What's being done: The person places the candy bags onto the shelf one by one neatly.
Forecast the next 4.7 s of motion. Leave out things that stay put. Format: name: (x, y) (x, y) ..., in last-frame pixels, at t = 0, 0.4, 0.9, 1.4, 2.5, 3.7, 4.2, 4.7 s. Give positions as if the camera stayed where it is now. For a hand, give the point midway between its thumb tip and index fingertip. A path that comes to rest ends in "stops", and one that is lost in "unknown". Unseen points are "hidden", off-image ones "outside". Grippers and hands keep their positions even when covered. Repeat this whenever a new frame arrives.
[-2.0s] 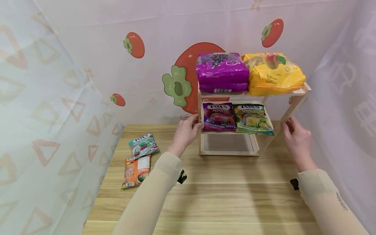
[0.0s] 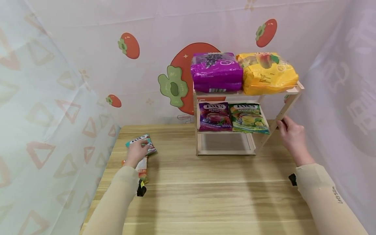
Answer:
teal Fox's candy bag: (142, 145) (142, 145) (142, 145) (142, 146) (153, 152) (183, 160) (187, 162) (188, 161)
orange mango candy bag: (140, 169) (140, 169) (140, 169) (140, 172) (142, 176) (159, 177) (163, 177) (170, 183)
left hand: (145, 144) (139, 149) (139, 153) (143, 159) (165, 168) (183, 183) (187, 186) (181, 172)

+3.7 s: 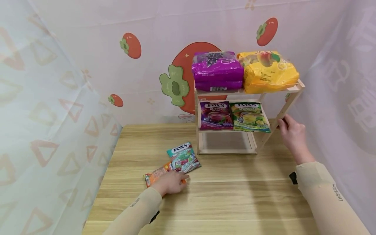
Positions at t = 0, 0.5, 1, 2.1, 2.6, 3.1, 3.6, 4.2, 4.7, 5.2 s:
orange mango candy bag: (160, 176) (164, 176) (169, 178) stops
left hand: (185, 182) (188, 185) (182, 171) (174, 155) (173, 149) (171, 154) (175, 158) stops

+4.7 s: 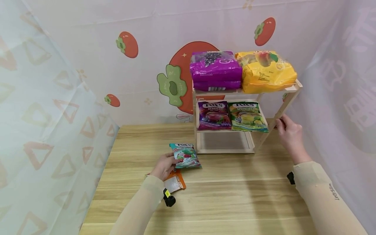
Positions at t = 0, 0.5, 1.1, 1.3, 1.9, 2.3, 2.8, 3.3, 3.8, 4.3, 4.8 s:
teal Fox's candy bag: (185, 156) (186, 157) (186, 161) (187, 162) (198, 165) (204, 164) (210, 164) (210, 160) stops
left hand: (173, 157) (175, 156) (175, 160) (176, 160) (185, 163) (193, 162) (198, 161) (199, 157) (198, 158) (199, 164) (199, 165)

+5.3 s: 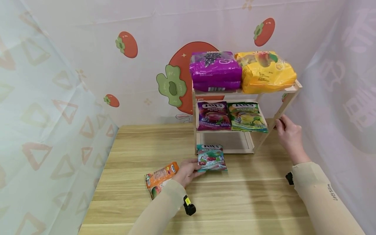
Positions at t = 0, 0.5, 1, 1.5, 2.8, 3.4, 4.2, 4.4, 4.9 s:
teal Fox's candy bag: (211, 158) (212, 156) (213, 158) (212, 154) (210, 144) stops
left hand: (198, 163) (200, 161) (203, 167) (201, 162) (198, 152) (198, 151) (205, 157) (209, 161) (210, 161)

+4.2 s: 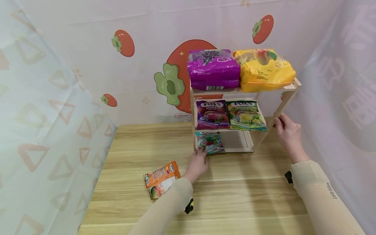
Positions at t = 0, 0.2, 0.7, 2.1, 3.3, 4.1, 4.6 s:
left hand: (204, 157) (208, 160) (209, 160) (204, 155) (173, 159) (166, 169) (166, 173)

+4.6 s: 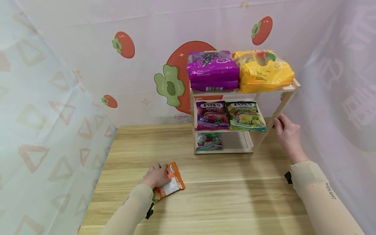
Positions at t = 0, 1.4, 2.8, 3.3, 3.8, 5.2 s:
orange mango candy bag: (167, 183) (191, 187) (212, 184) stops
left hand: (166, 173) (184, 173) (202, 171) (193, 151) (191, 129) (192, 116)
right hand: (274, 117) (274, 117) (273, 117) (273, 117) (273, 117) (269, 123)

